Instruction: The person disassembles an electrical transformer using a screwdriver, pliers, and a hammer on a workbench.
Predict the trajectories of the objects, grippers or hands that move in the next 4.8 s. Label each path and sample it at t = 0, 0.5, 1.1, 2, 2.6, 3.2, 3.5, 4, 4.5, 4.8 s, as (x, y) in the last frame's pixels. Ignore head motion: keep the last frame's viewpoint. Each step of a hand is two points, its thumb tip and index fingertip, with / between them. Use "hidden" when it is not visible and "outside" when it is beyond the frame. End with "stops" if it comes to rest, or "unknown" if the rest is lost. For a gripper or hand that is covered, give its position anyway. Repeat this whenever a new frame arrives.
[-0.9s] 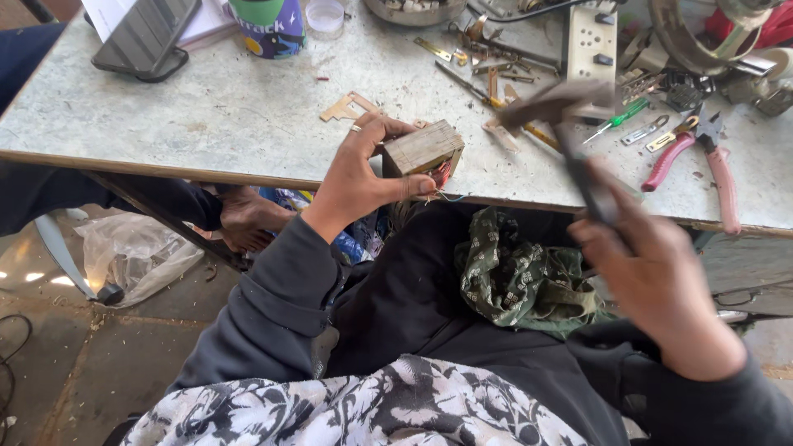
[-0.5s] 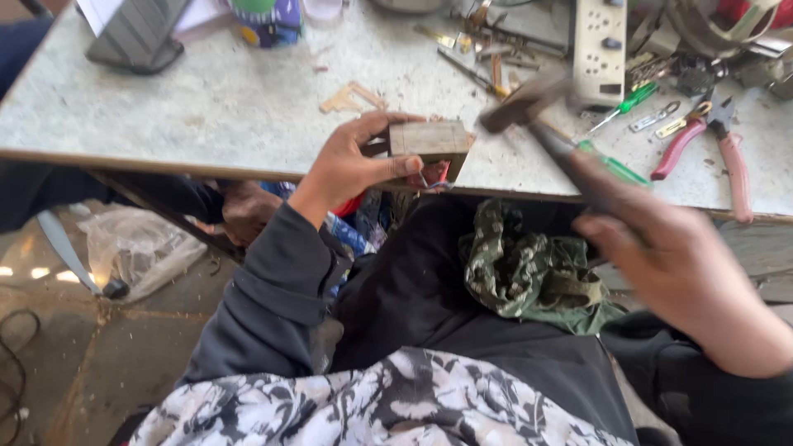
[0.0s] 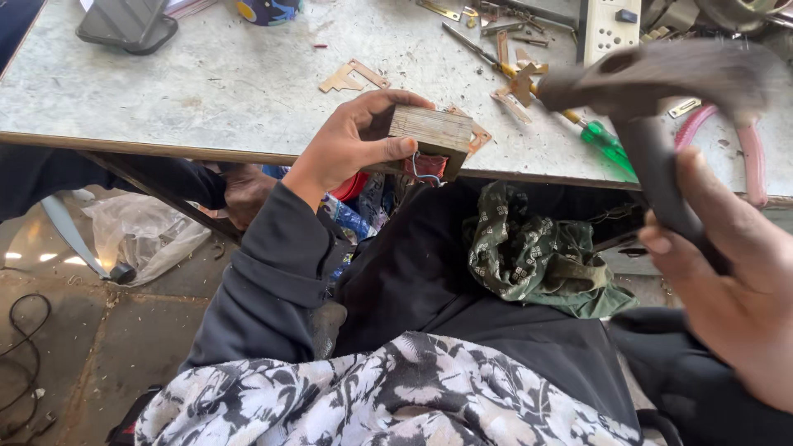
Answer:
transformer with laminated core and copper coil: (429, 141) (426, 148) (424, 151) (417, 136) (409, 135) (400, 150) (401, 150) (396, 149) (393, 155) (427, 222)
claw hammer with dark handle: (650, 155) (585, 143) (568, 196) (496, 189) (559, 147) (555, 182) (571, 174) (499, 206) (509, 132) (539, 132)
left hand: (415, 150)/(425, 109) (409, 147)/(424, 110) (405, 151)/(419, 111) (406, 131)/(394, 87) (426, 179)/(383, 91) (401, 201)/(390, 102) (397, 205)/(395, 100) (389, 205)/(394, 101) (380, 190)/(382, 107) (385, 204)/(420, 183)
right hand: (645, 230)/(660, 154) (594, 258)/(595, 181) (612, 264)/(594, 193) (524, 249)/(508, 192) (560, 216)/(572, 146) (548, 250)/(558, 187) (603, 265)/(606, 199) (531, 279)/(521, 207) (533, 157)/(509, 119) (503, 206)/(508, 147)

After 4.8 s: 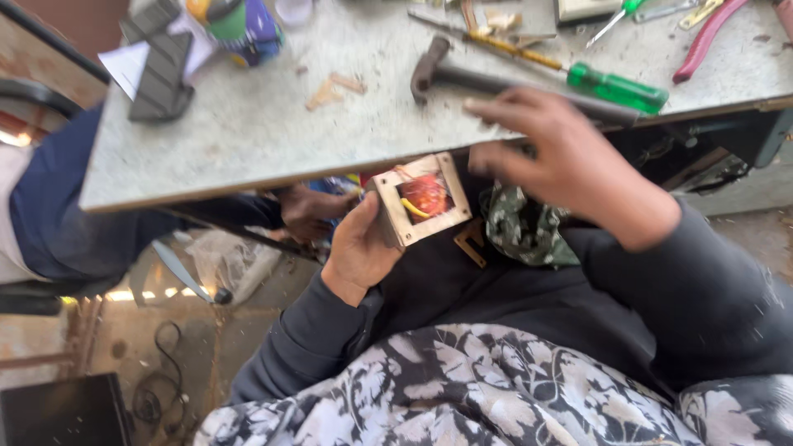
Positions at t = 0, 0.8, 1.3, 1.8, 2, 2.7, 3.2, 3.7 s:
transformer with laminated core and copper coil: (419, 201) (459, 263) (461, 253) (480, 262) (483, 270) (488, 290) (506, 320) (505, 306)
thin metal lamination plate: hidden hidden hidden hidden hidden hidden (513, 296) (538, 223)
left hand: (370, 193)/(409, 166) (412, 219)/(470, 235) (411, 213)/(471, 224) (446, 221)/(492, 233) (454, 220)/(499, 239) (463, 236)/(513, 261) (502, 255)/(533, 307) (502, 245)/(525, 295)
right hand: (480, 169)/(470, 110) (493, 297)/(486, 236) (485, 292)/(480, 223) (478, 310)/(468, 230) (481, 311)/(472, 238) (501, 306)/(488, 253) (515, 294)/(517, 287) (552, 199)/(547, 185)

